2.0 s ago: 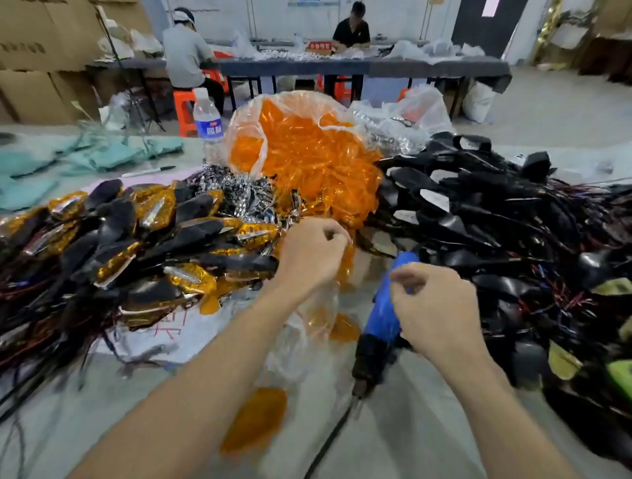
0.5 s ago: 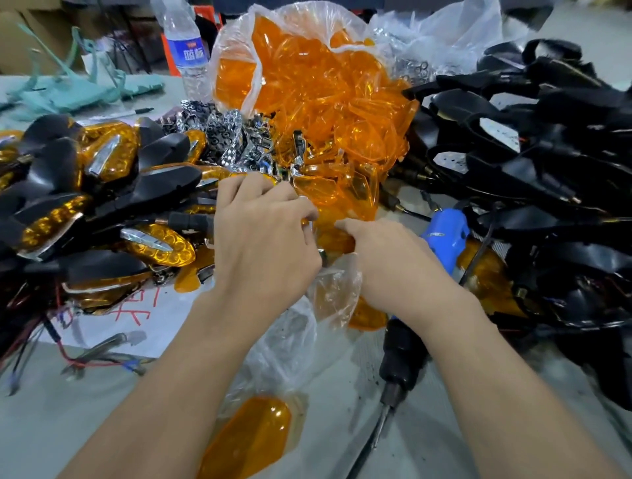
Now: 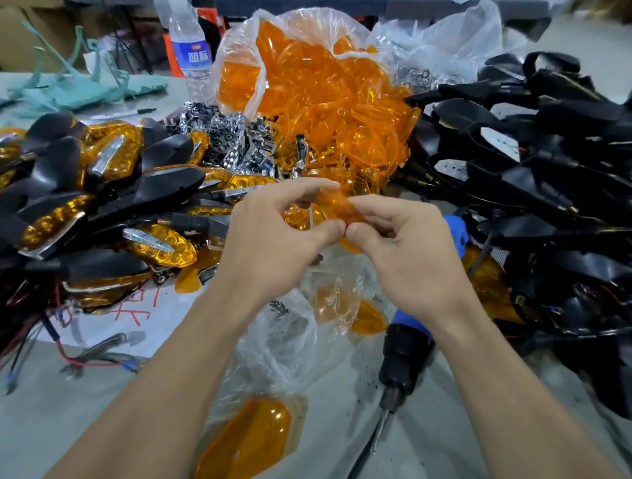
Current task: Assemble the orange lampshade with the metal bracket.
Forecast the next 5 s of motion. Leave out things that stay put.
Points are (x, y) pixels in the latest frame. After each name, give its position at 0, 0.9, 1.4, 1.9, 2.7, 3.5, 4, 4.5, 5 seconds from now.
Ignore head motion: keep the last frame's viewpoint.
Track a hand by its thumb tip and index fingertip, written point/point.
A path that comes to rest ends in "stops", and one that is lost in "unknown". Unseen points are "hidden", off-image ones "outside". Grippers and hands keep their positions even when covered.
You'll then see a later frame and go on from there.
orange lampshade: (336, 209) (274, 208) (242, 207) (273, 228) (300, 237) (290, 225) (295, 229) (288, 228) (289, 230)
chrome metal bracket strip: hidden hidden hidden (341, 216) (319, 205) (323, 211) (305, 221) (297, 225) (297, 228)
left hand: (344, 219)/(343, 187) (249, 232)/(250, 253) (250, 212)/(247, 221) (277, 235)/(267, 213) (300, 242)/(298, 214) (286, 230)/(272, 210) (292, 233)/(292, 211) (284, 234)/(288, 215) (286, 235)/(287, 210)
right hand: (347, 223)/(326, 204) (285, 302)/(276, 304) (332, 222)/(312, 219) (334, 215)/(335, 214) (339, 213)/(330, 185) (334, 222)/(332, 207) (314, 232)/(310, 219) (305, 236)/(305, 217) (305, 235)/(303, 224)

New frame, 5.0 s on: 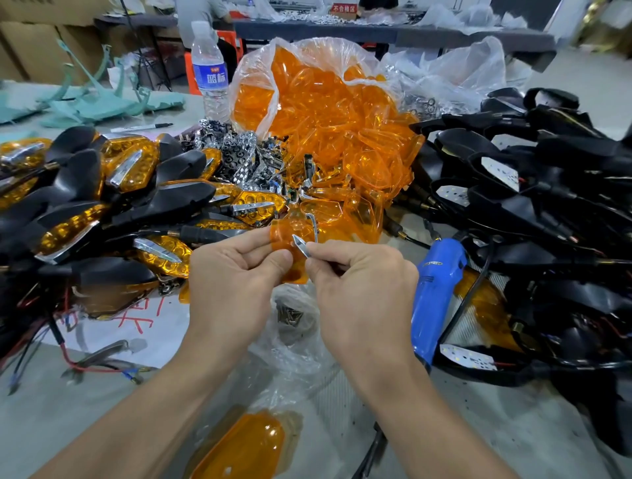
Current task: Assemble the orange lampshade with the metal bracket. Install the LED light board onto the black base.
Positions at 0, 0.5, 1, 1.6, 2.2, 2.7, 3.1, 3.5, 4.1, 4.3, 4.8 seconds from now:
orange lampshade: (292, 247) (295, 248) (285, 239) (290, 243) (308, 241) (285, 243) (292, 253) (297, 243) (301, 256) (316, 270) (312, 263)
chrome metal bracket strip: (300, 245) (302, 247) (290, 245) (293, 248) (314, 256) hidden hidden hidden hidden hidden hidden
black lamp base with cable: hidden hidden hidden hidden hidden hidden hidden hidden (478, 201) (492, 195) (329, 225)
left hand: (289, 251)/(291, 228) (295, 252)/(306, 230) (277, 230)/(281, 222) (282, 229)/(288, 222) (314, 257)/(286, 207) (284, 255)/(285, 214) (298, 260)/(298, 247) (302, 255)/(315, 244) (305, 248)/(314, 237) (324, 263)/(331, 245) (323, 260)/(310, 221)
right hand: (308, 252)/(306, 241) (305, 258)/(300, 239) (297, 257)/(309, 228) (295, 260)/(292, 264) (322, 266)/(323, 263) (310, 252)/(325, 232) (319, 266)/(309, 277) (313, 265)/(321, 268) (469, 204)/(481, 156) (488, 222)/(492, 164) (338, 249)/(339, 236)

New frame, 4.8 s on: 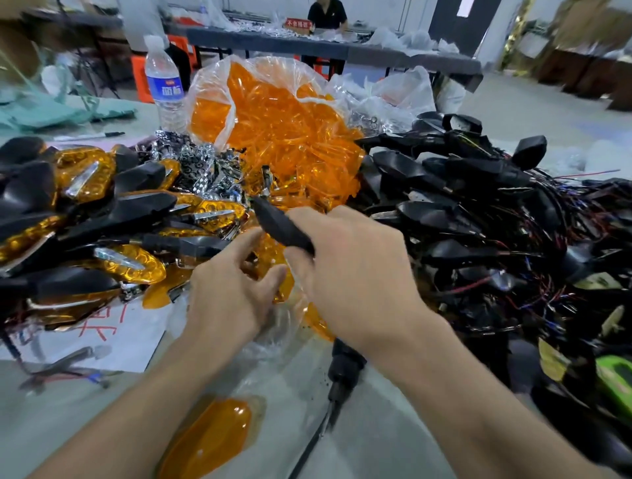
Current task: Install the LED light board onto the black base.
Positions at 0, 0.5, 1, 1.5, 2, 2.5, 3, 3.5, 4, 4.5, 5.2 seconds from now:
orange lampshade: (272, 265) hidden hidden hidden (279, 276) (279, 276) (279, 276) hidden hidden hidden hidden
black lamp base with cable: (283, 227) (257, 245) (279, 270) (281, 278) (247, 260) (227, 247) (237, 252) (261, 264) (265, 273) (264, 274) (269, 274)
chrome LED reflector board: hidden hidden hidden hidden hidden hidden (204, 154) (283, 248) (276, 237) (266, 250) (273, 258)
left hand: (281, 260)/(268, 226) (236, 232)/(258, 222) (273, 252)/(295, 236) (286, 267)/(302, 233) (248, 251)/(257, 238) (233, 235)/(229, 216) (238, 245)/(233, 226) (264, 256)/(267, 242) (271, 248)/(273, 237) (260, 247)/(267, 236) (271, 248)/(268, 228)
right hand: (292, 248)/(292, 236) (274, 245)/(282, 207) (278, 249)/(271, 232) (286, 265)/(283, 243) (274, 234)/(268, 235) (202, 176)/(197, 157) (225, 151)/(212, 159) (291, 269)/(291, 264) (288, 246)/(278, 244) (277, 257)/(278, 252) (280, 260)/(284, 265)

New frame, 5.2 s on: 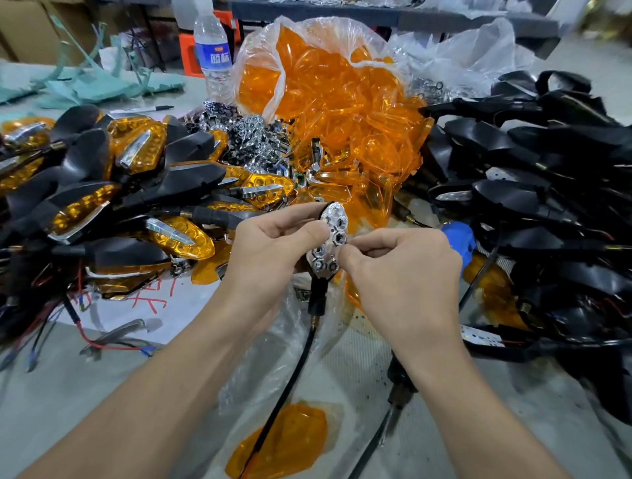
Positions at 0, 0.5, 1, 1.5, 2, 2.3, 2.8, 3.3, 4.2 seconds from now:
black lamp base with cable: (322, 257) (316, 252) (325, 254) (323, 259) (332, 256) (325, 255) (323, 256) (327, 247) (306, 252)
chrome LED reflector board: (328, 240) (320, 235) (327, 236) (324, 240) (331, 235) (325, 235) (325, 232) (328, 226) (303, 233)
left hand: (326, 228)/(323, 206) (309, 222)/(317, 204) (311, 221)/(328, 205) (310, 225)/(327, 208) (319, 229)/(338, 210) (310, 230)/(331, 209) (322, 240)/(326, 205) (311, 228)/(325, 200) (309, 236)/(314, 204)
right hand: (337, 242)/(341, 248) (326, 240)/(334, 235) (335, 239)/(326, 195) (330, 238)/(327, 191) (339, 230)/(346, 194) (324, 253)/(328, 194) (319, 246)/(327, 214) (308, 244)/(331, 246) (395, 225)/(380, 215)

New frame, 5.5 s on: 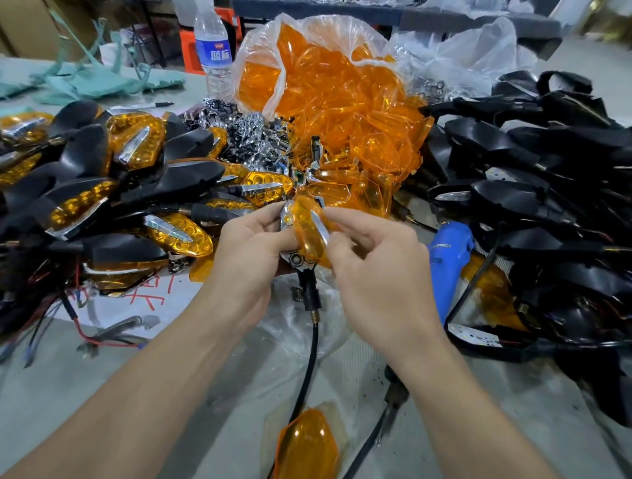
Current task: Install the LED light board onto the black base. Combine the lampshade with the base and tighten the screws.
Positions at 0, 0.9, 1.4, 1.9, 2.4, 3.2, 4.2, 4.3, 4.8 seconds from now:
orange lampshade: (309, 229) (317, 226) (321, 225) (315, 232) (328, 237) (322, 242) (328, 236) (323, 236) (320, 232)
chrome metal bracket strip: (320, 227) (331, 232) (332, 232) (327, 237) (339, 244) hidden (334, 251) (327, 252) (314, 249)
black lamp base with cable: (302, 260) (311, 253) (310, 254) (300, 253) (308, 241) (302, 243) (358, 264) (351, 230) (347, 233)
left hand: (309, 235)/(311, 211) (298, 227)/(312, 196) (304, 229)/(304, 189) (304, 224)/(311, 196) (312, 228)/(316, 194) (308, 224)/(329, 229) (317, 221)/(339, 199) (315, 218)/(338, 199) (311, 204)/(331, 197)
right hand: (328, 231)/(315, 206) (308, 241)/(302, 221) (310, 242)/(307, 227) (311, 257)/(308, 231) (307, 249)/(317, 209) (307, 259)/(315, 205) (332, 231)/(325, 197) (324, 235)/(322, 199) (307, 243)/(329, 193)

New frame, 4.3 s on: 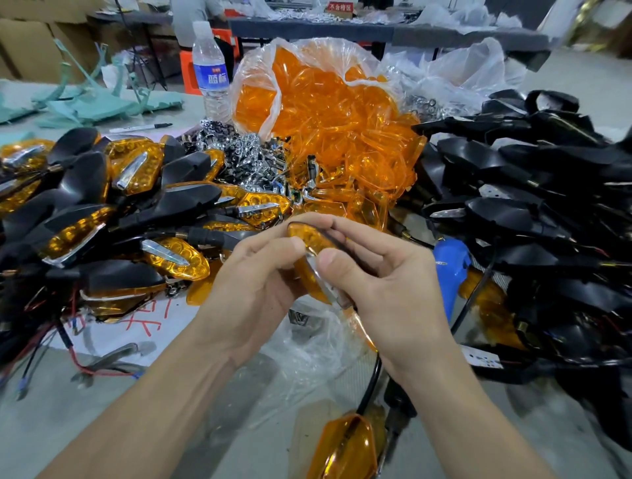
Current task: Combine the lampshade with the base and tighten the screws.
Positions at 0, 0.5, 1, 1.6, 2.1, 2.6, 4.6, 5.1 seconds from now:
orange lampshade: (317, 262) (314, 259) (317, 255) (399, 205) (367, 251) (370, 257) (332, 256) (341, 243)
chrome metal bracket strip: (322, 276) (309, 273) (302, 263) (400, 222) (356, 264) (358, 268) (310, 255) (327, 231)
black lamp base with cable: (346, 254) (342, 257) (341, 257) (377, 208) (359, 233) (361, 237) (326, 235) (339, 219)
left hand: (309, 243)/(332, 222) (304, 231)/(325, 221) (295, 231)/(320, 226) (362, 280)/(338, 212) (342, 277)/(332, 211) (338, 259)/(306, 199) unknown
right hand: (319, 259)/(315, 224) (302, 268)/(323, 217) (289, 285)/(304, 239) (395, 221)/(372, 203) (359, 273)/(363, 216) (346, 277)/(355, 220) (308, 265)/(312, 226) (335, 244)/(328, 213)

